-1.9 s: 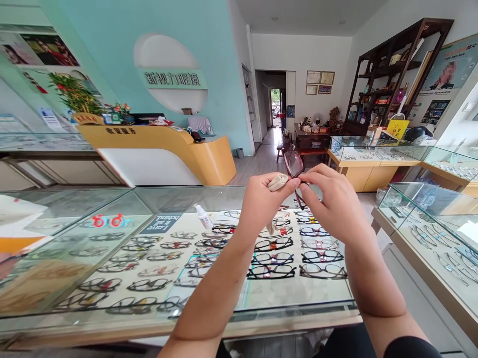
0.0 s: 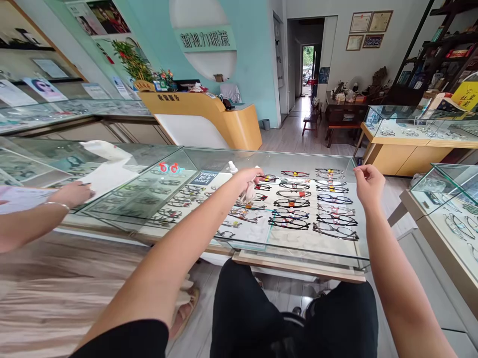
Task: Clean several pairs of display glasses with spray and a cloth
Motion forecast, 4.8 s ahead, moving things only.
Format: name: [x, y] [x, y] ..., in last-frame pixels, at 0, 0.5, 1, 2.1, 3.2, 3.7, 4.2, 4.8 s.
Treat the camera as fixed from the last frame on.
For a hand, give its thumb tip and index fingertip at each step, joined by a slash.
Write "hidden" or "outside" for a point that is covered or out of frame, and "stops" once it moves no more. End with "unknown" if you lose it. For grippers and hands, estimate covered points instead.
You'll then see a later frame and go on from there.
beige cleaning cloth: hidden [245, 191] [242, 190] [270, 155] [299, 175] [297, 173] [302, 178] [296, 172]
clear framed glasses: [267, 178] [267, 178] [267, 178] [279, 156] [318, 161] [317, 158] [328, 157] [321, 151]
right hand: [357, 169]/[353, 172] [353, 171]/[350, 174] [352, 172]/[349, 175] [363, 162]/[359, 175] [316, 171]/[321, 179] [331, 162]/[332, 170] [322, 169]/[342, 155] [332, 171]/[336, 150]

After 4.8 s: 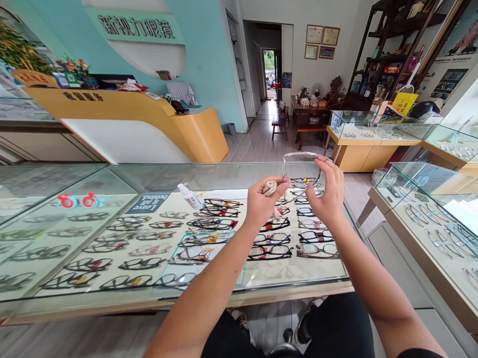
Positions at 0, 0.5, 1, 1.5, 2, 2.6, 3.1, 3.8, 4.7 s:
beige cleaning cloth: [270, 188] [263, 186] [276, 191] [276, 192] [203, 182] [189, 199] hidden hidden hidden
clear framed glasses: [297, 167] [289, 158] [303, 171] [305, 171] [320, 168] [325, 167] [323, 165] [283, 175] [292, 172]
small white spray bottle: [190, 196] [190, 196] [190, 196] [190, 196] [187, 195] [186, 194] [161, 184] [232, 186] [253, 198]
left hand: [290, 182]/[285, 181] [283, 177]/[277, 177] [296, 188]/[291, 184] [296, 187]/[295, 183] [223, 173]/[216, 180] [210, 197]/[200, 194] [192, 190]/[186, 189] [242, 163]/[257, 198] [279, 186]/[266, 213]
right hand: [310, 183]/[312, 161] [310, 187]/[308, 169] [287, 198]/[284, 184] [286, 196]/[286, 185] [296, 191]/[296, 181] [302, 188]/[303, 183] [302, 187]/[300, 177] [273, 199]/[265, 197] [283, 191]/[273, 183]

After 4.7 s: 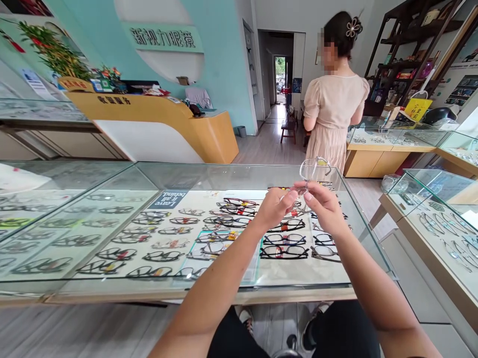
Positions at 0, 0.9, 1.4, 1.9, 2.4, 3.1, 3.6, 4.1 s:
beige cleaning cloth: hidden [170, 195] [176, 199] [183, 205] [192, 211] [290, 204] stops
clear framed glasses: [311, 175] [314, 172] [314, 171] [316, 171] [319, 171] [326, 170] [314, 176] [311, 178]
small white spray bottle: [285, 198] [176, 188] [171, 202] stops
left hand: [300, 188]/[284, 213] [194, 191]/[187, 194] [187, 202]/[177, 205] unknown
right hand: [304, 193]/[292, 186] [306, 190]/[295, 183] [306, 189]/[294, 183] [308, 189]/[295, 183] [311, 188]/[299, 182] [317, 187]/[306, 184] [309, 192]/[297, 189] [306, 194]/[295, 191]

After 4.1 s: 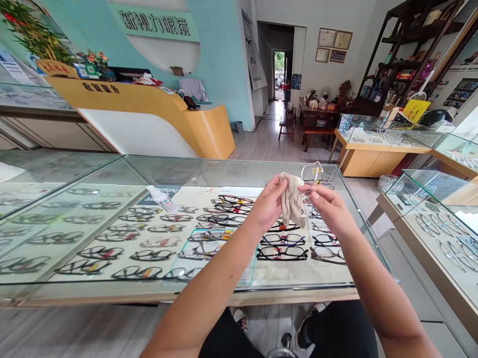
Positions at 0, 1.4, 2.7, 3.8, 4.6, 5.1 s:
beige cleaning cloth: [292, 200] [303, 201] [292, 203] [305, 213] [309, 209] [301, 199]
clear framed glasses: [313, 176] [327, 172] [315, 191] [315, 185] [323, 178] [332, 175]
left hand: [292, 177]/[289, 181] [291, 178]/[288, 186] [303, 196]/[301, 195] [302, 191]/[295, 195] [307, 193]/[298, 190] [297, 183]/[294, 192]
right hand: [308, 193]/[295, 189] [324, 190]/[313, 184] [314, 206]/[304, 197] [315, 207]/[305, 200] [322, 192]/[312, 189] [327, 181]/[316, 181]

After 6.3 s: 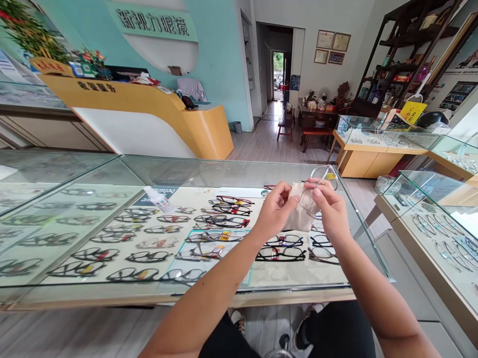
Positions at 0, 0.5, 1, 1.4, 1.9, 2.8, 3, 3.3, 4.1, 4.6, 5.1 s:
beige cleaning cloth: [302, 207] [306, 201] [303, 203] [297, 217] [299, 215] [303, 208] [301, 208] [296, 212] [299, 203] [296, 215] [289, 206]
clear framed glasses: [321, 184] [322, 183] [323, 181] [317, 183] [316, 182] [316, 183] [315, 182] [314, 184] [310, 182] [315, 184] [308, 186]
left hand: [308, 193]/[289, 201] [307, 201]/[296, 209] [311, 202]/[296, 190] [309, 212]/[300, 195] [309, 199]/[310, 204] [318, 218]/[311, 209] [319, 215]/[312, 205] [313, 202]/[308, 201] [317, 206]/[309, 201] [305, 193]/[307, 204] [284, 176]/[295, 189]
right hand: [312, 189]/[302, 189] [311, 191]/[302, 189] [310, 194]/[300, 184] [309, 198]/[296, 193] [308, 197]/[295, 191] [313, 192]/[296, 193] [312, 192]/[294, 194] [314, 193]/[289, 195] [312, 190]/[298, 197] [307, 195]/[295, 197] [309, 195]/[297, 201]

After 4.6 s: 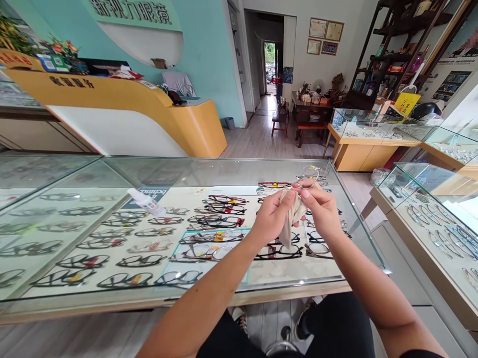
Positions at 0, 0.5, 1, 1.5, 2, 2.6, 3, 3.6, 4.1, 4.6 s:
beige cleaning cloth: [291, 212] [284, 203] [280, 199] [280, 200] [280, 199] [278, 201] [291, 201] [291, 197] [285, 190] [288, 194]
clear framed glasses: [309, 180] [302, 182] [292, 185] [290, 185] [288, 191] [289, 187] [298, 184] [306, 180] [299, 191] [294, 189]
left hand: [299, 189]/[303, 201] [277, 172]/[290, 185] [276, 171]/[292, 183] [278, 177]/[295, 183] [280, 177]/[295, 180] [279, 173]/[280, 183] [297, 187]/[291, 181] [287, 179]/[287, 186] [285, 179]/[272, 191] [292, 184]/[277, 180]
right hand: [302, 191]/[289, 194] [303, 191]/[292, 198] [290, 199]/[284, 206] [292, 197]/[287, 205] [288, 202]/[282, 209] [293, 196]/[287, 205] [301, 189]/[294, 199] [307, 184]/[302, 196] [296, 190]/[290, 202] [290, 196]/[288, 207]

